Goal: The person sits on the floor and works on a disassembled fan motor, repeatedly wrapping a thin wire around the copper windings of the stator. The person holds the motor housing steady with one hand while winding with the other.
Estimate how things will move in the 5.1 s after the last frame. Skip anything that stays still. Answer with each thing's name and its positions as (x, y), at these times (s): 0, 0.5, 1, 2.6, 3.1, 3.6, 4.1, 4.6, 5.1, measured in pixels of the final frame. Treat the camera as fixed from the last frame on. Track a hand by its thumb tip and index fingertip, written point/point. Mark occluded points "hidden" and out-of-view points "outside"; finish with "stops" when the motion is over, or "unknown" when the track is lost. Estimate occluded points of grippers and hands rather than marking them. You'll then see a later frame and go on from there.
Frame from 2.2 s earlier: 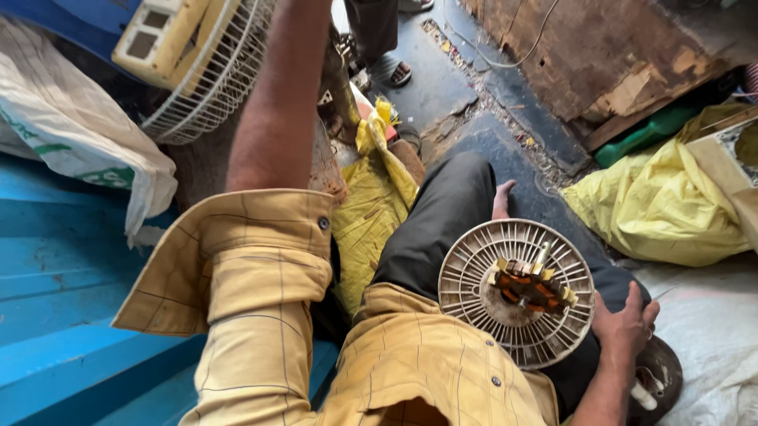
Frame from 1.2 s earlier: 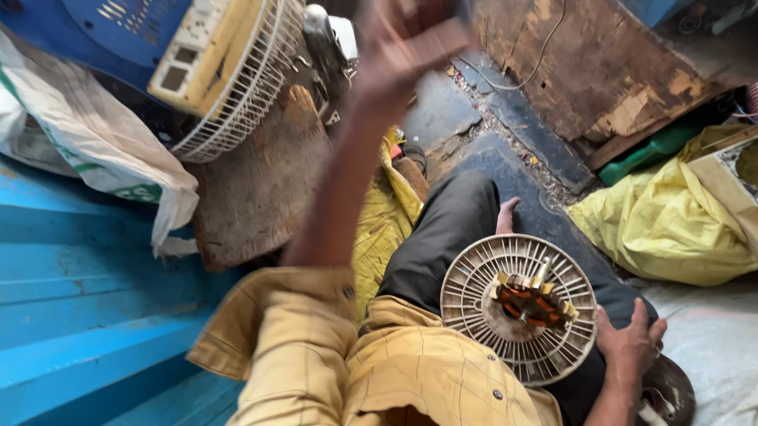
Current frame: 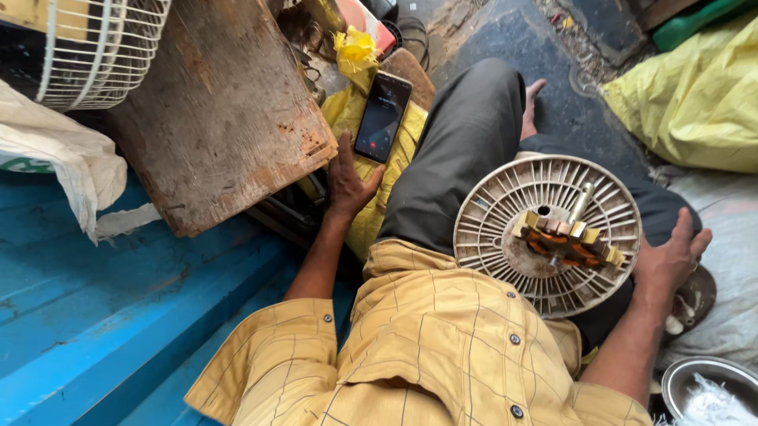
thin copper wire: hidden hidden hidden hidden hidden hidden (590, 244) (594, 241) (581, 214)
left hand: (388, 162)/(345, 118) (393, 164)/(360, 129) (404, 140)/(357, 95) unknown
right hand: (631, 216)/(691, 201) (631, 215)/(689, 200) (629, 209)/(691, 195) (632, 205)/(698, 183) (627, 204)/(692, 186) (649, 214)/(707, 200) (582, 251)/(598, 249) (594, 245)/(600, 224) (595, 214)/(598, 216)

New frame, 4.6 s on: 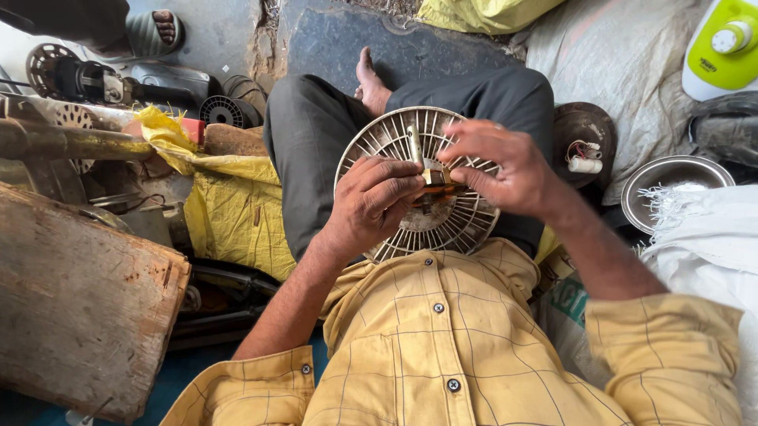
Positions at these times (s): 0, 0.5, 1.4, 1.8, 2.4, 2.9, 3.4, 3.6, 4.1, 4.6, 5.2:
thin copper wire: (448, 173) (437, 152) (419, 166) (440, 138) (479, 150) (434, 221) (422, 163) (453, 225) (425, 206) (437, 115) (437, 106)
left hand: (416, 195)/(419, 181) (397, 149)/(394, 139) (441, 150)/(435, 137) (429, 200)/(431, 181) (432, 216)/(436, 202) (427, 162)/(430, 148) (442, 145)/(433, 133) (430, 178)/(431, 164) (434, 145)/(431, 130) (429, 136)/(425, 122) (421, 140)/(418, 134)
right hand: (450, 176)/(442, 157) (444, 145)/(451, 143) (444, 168)/(451, 169) (443, 135)/(456, 131) (486, 145)/(490, 140) (436, 220)/(442, 216) (444, 152)/(460, 153) (461, 214)/(452, 207) (433, 198)/(453, 197) (448, 123)/(466, 132) (444, 123)/(466, 122)

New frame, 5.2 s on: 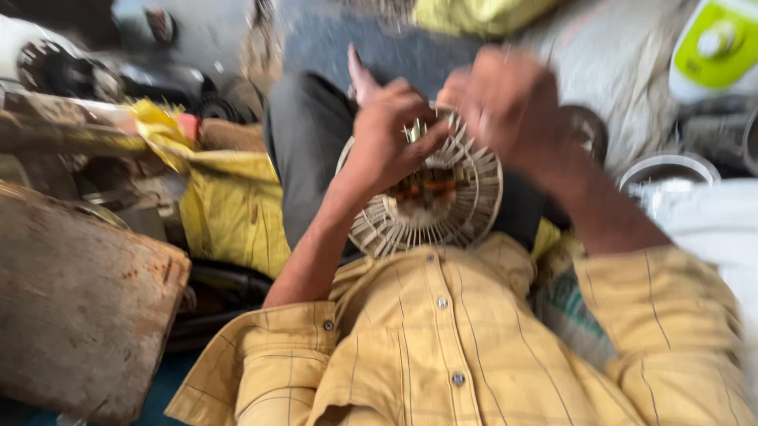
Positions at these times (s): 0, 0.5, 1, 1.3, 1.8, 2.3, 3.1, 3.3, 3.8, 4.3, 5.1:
thin copper wire: (437, 111) (441, 128) (474, 174) (437, 126) (495, 169) (487, 163) (456, 226) (444, 155) (441, 176) (436, 178) (447, 181)
left hand: (422, 144)/(420, 138) (432, 189)/(427, 178) (431, 215)/(442, 200) (435, 163)/(427, 156) (449, 202)/(451, 187) (438, 220)/(444, 209) (426, 192)/(429, 179) (432, 211)/(441, 203) (420, 200)/(410, 142) (424, 201)/(420, 139) (424, 198)/(426, 181)
right hand: (443, 128)/(464, 127) (446, 122)/(452, 121) (481, 184)/(483, 179) (442, 116)/(449, 112) (511, 162)/(514, 150) (504, 156)/(511, 144) (466, 214)/(469, 212) (447, 148)/(451, 139) (448, 211)/(449, 172) (434, 207)/(439, 178) (450, 191)/(447, 173)

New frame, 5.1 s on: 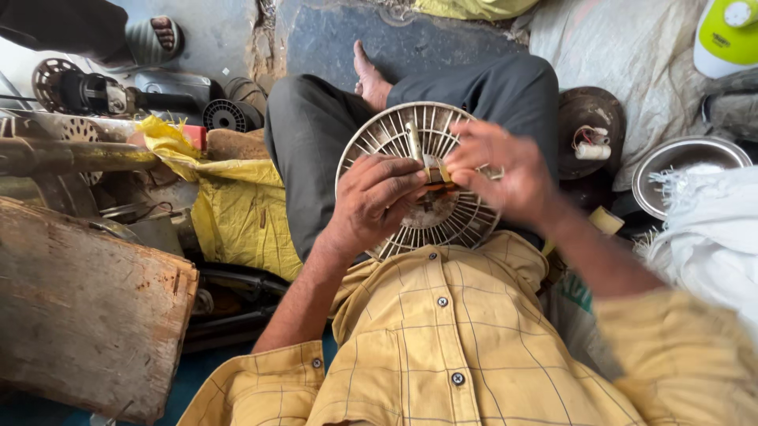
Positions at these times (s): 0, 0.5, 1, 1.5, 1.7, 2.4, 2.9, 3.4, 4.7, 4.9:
thin copper wire: (447, 173) (445, 137) (478, 156) (441, 214) (452, 144) (474, 151) (417, 196) (438, 104) (438, 103) (434, 220)
left hand: (423, 191)/(422, 174) (427, 159)/(421, 143) (431, 204)/(437, 192) (427, 163)/(439, 144) (436, 202)/(438, 191) (440, 209)/(443, 198) (429, 149)/(429, 131) (422, 144)/(421, 133) (420, 141)/(419, 133) (429, 159)/(427, 146)
right hand: (450, 182)/(446, 164) (450, 130)/(453, 125) (470, 172)/(470, 169) (441, 207)/(454, 211) (461, 137)/(465, 132) (487, 151)/(492, 145) (434, 177)/(455, 179) (440, 116)/(463, 114) (439, 113)/(451, 103) (442, 208)/(451, 212)

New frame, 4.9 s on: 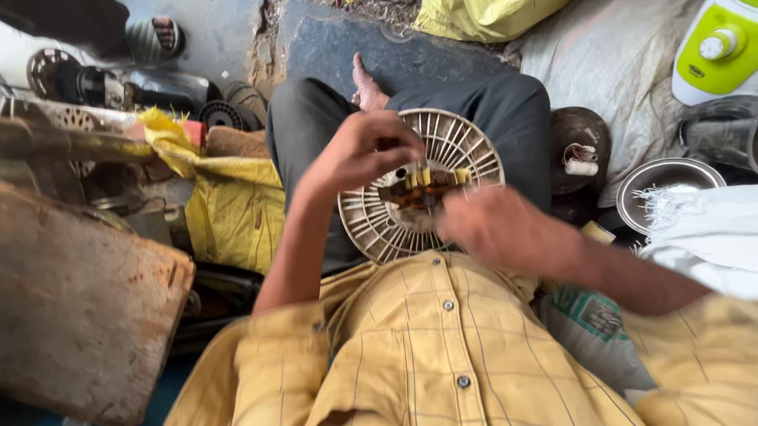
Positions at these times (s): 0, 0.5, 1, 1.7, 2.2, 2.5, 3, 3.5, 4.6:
thin copper wire: (437, 221) (441, 121) (447, 131) (460, 177) (425, 189) (462, 157) (454, 231) (427, 192) (485, 152)
left hand: (433, 160)/(431, 148) (429, 146)/(427, 135) (434, 176)/(434, 167) (434, 220)/(442, 206) (439, 146)/(437, 129) (438, 214)/(444, 202) (434, 181)/(440, 166) (444, 147)/(448, 129) (445, 166)/(443, 156)
right hand: (445, 209)/(455, 214) (446, 135)/(468, 142) (452, 125)/(461, 118) (477, 177)/(473, 170) (439, 182)/(451, 178) (463, 159)/(468, 153) (463, 215)/(458, 214) (447, 174)/(455, 172) (504, 144)/(516, 133)

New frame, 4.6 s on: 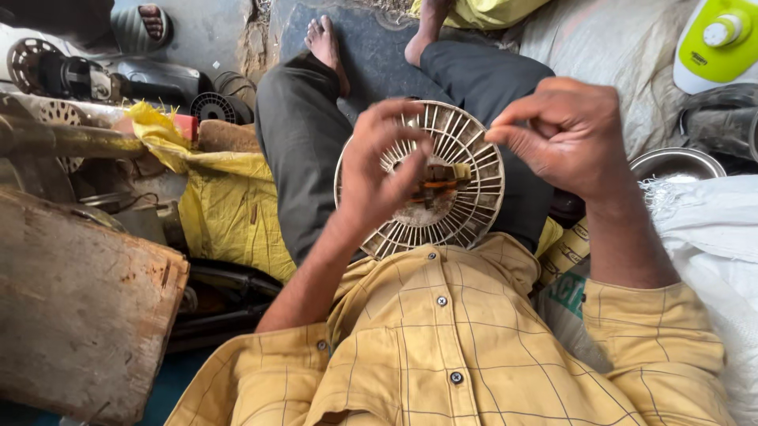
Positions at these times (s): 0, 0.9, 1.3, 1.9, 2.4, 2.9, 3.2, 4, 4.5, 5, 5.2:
thin copper wire: (476, 144) (506, 145) (534, 167) (447, 110) (477, 160) (438, 223) (436, 132) (419, 144) (434, 121) (450, 148) (434, 101)
left hand: (436, 160)/(433, 149) (436, 158)/(432, 148) (474, 201)/(469, 193) (437, 173)/(424, 168) (437, 200)/(437, 174) (425, 159)/(436, 146) (430, 184)/(426, 176) (434, 137)/(432, 123) (425, 165)/(421, 158) (433, 205)/(436, 194) (435, 140)/(428, 129)
right hand: (495, 136)/(507, 125) (519, 134)/(539, 124) (566, 145)/(587, 133) (457, 81)/(469, 76) (471, 170)/(467, 163) (436, 225)/(445, 220) (448, 127)/(452, 122) (436, 139)/(457, 139) (443, 113)/(453, 110) (457, 142)/(463, 138) (442, 111)/(453, 109)

